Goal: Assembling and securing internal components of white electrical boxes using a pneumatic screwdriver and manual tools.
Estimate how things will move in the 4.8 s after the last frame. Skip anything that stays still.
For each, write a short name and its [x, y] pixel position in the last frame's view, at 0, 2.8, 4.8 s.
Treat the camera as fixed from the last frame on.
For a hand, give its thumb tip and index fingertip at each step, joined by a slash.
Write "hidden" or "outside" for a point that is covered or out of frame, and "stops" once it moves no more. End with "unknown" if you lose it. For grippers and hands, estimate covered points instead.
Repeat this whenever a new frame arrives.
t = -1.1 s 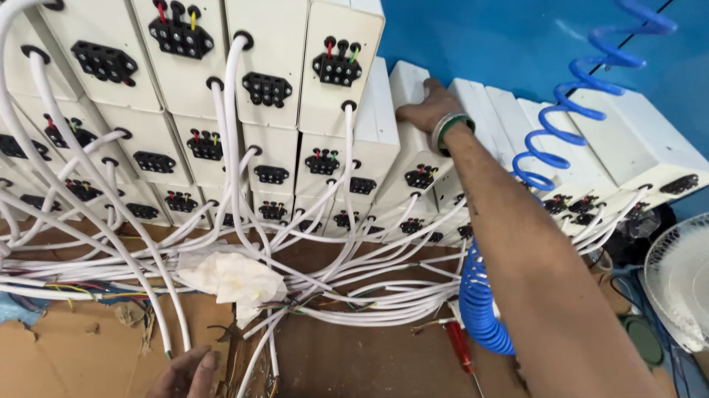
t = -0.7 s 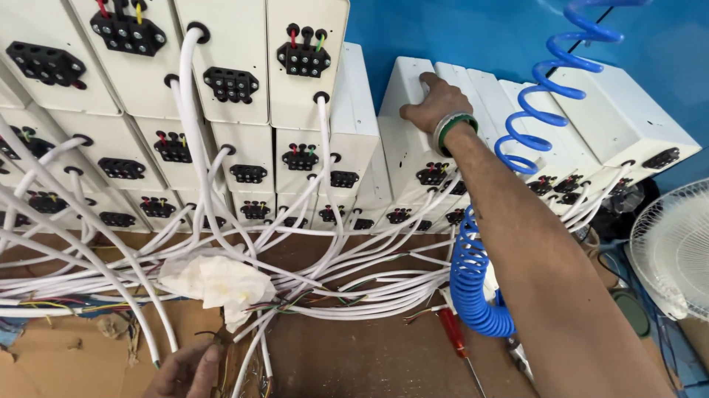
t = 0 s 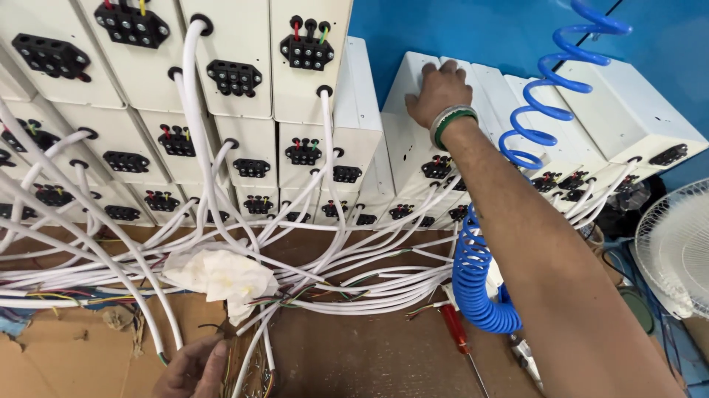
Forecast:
white electrical box with cable: [310, 55] [310, 55] [334, 17]
white electrical box with coloured terminal wires: [423, 135] [453, 156] [453, 156]
white electrical box with black terminal block: [357, 124] [388, 125] [391, 138]
right hand: [409, 101]/[429, 76] [376, 85]/[386, 55] outside

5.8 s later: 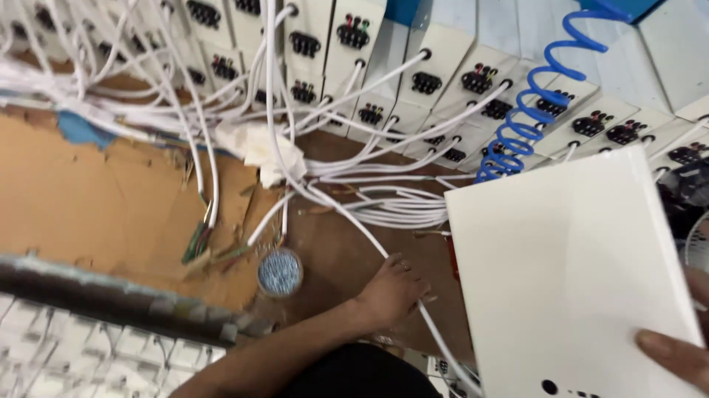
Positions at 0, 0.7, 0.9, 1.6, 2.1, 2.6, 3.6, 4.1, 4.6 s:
white electrical box with cable: [571, 282] [522, 285] [479, 269] [450, 270] [452, 268] [451, 258] [434, 265] stops
left hand: [428, 304]/[424, 293] outside/[484, 389] outside [379, 280]/[376, 271] [377, 214]/[398, 228] [345, 201]/[368, 209] [299, 275]/[297, 259] [291, 265]/[285, 256] [388, 258]/[384, 252]
right hand: [630, 329]/[653, 278] [543, 294]/[552, 216] [489, 278]/[495, 210] [485, 300]/[506, 247] [557, 276]/[514, 261] [561, 265]/[521, 256] [542, 324]/[556, 310] unknown

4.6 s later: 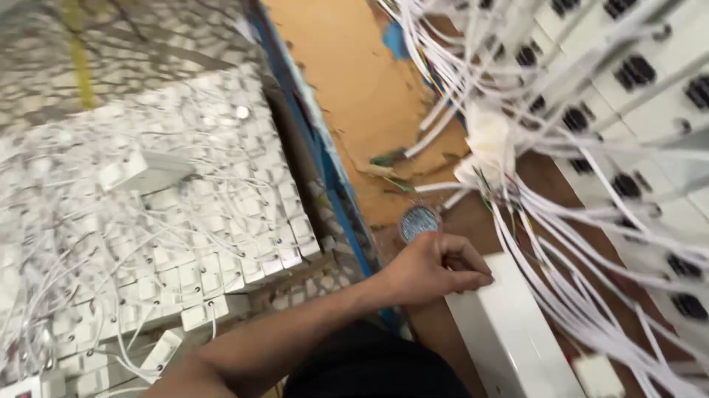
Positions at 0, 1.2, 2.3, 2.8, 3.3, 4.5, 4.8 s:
silver pneumatic screwdriver with blue coiled hose: hidden [669, 388] [599, 341] [604, 342] [596, 332] [589, 312] [675, 366]
small metal screw: hidden [481, 335] [487, 297] [484, 298] [484, 296] [495, 305] [498, 307]
left hand: [474, 278]/[476, 273] [476, 329]/[484, 324] [481, 300]/[501, 254] [479, 300]/[495, 253] [480, 297]/[495, 252] [481, 298]/[498, 252] [469, 273]/[476, 247]

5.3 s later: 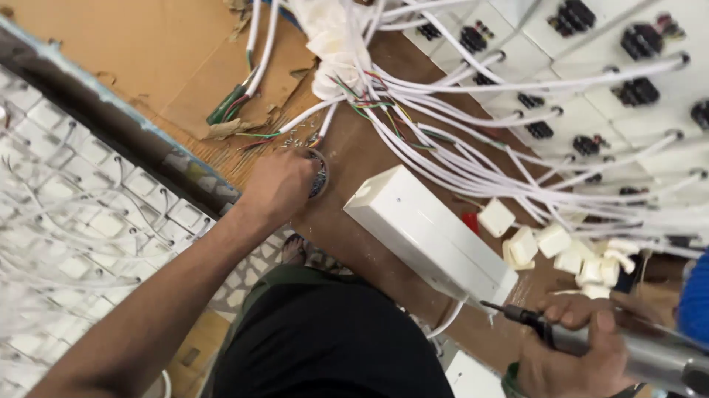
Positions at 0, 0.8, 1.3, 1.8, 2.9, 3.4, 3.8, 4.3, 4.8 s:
silver pneumatic screwdriver with blue coiled hose: [631, 349] outside outside outside [611, 350] [605, 330] [603, 332] [599, 321] [599, 322]
small metal screw: hidden [504, 347] [482, 328] [482, 310] [492, 289] hidden hidden hidden hidden
left hand: [298, 183]/[296, 183] [480, 345]/[493, 339] [471, 332]/[483, 326] [466, 315]/[479, 310] [478, 298]/[524, 264] stops
right hand: [588, 300]/[582, 307] outside outside/[649, 380] outside/[649, 373] [541, 314]/[559, 311] [541, 305]/[563, 303] [538, 303]/[543, 306] [536, 300]/[548, 300] [536, 298]/[559, 297]

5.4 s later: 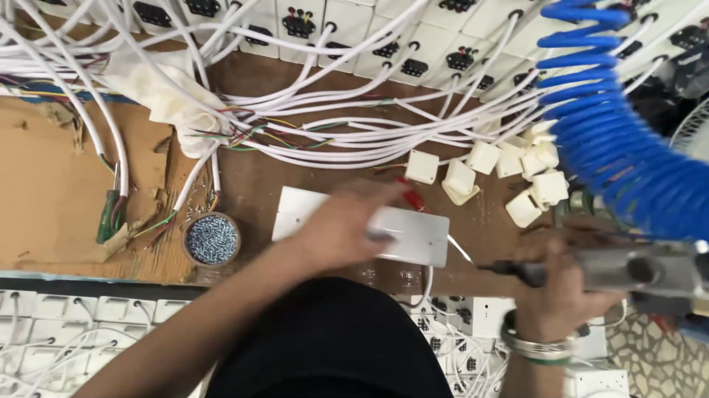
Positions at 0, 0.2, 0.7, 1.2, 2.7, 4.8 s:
white electrical box with cable: [371, 230] [359, 224] [350, 254] [322, 273] [343, 224] [355, 214]
silver pneumatic screwdriver with blue coiled hose: [604, 271] [577, 261] [503, 241] [509, 253] [509, 253] hidden
left hand: [386, 242]/[394, 188] [325, 229]/[306, 181] [312, 272]/[282, 223] [256, 243]/[271, 258] [387, 265]/[356, 191] [190, 229]/[187, 229]
right hand: [542, 237]/[588, 225] [537, 243]/[561, 236] [484, 249]/[511, 230] [416, 251]/[407, 245] [398, 259]/[419, 203] unknown

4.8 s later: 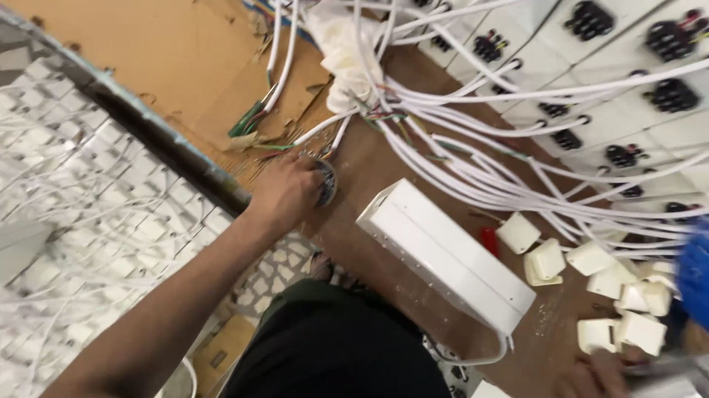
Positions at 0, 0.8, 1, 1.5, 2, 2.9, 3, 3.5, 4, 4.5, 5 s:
silver pneumatic screwdriver with blue coiled hose: hidden [607, 245] [603, 241] [600, 241] [598, 240] [557, 243] [548, 241] [519, 196] [505, 202] stops
small metal screw: hidden [390, 236] [391, 231] [390, 232] [390, 228] [390, 247] [391, 236] [395, 220] [396, 221] hidden hidden
left hand: [316, 190]/[314, 189] [379, 241]/[387, 235] [379, 238]/[388, 231] [381, 236]/[389, 228] [379, 234]/[388, 230] [388, 250]/[395, 212] [390, 245]/[396, 201] [399, 230]/[394, 178] [412, 235]/[397, 207] [408, 228]/[395, 217] [408, 225]/[395, 215]

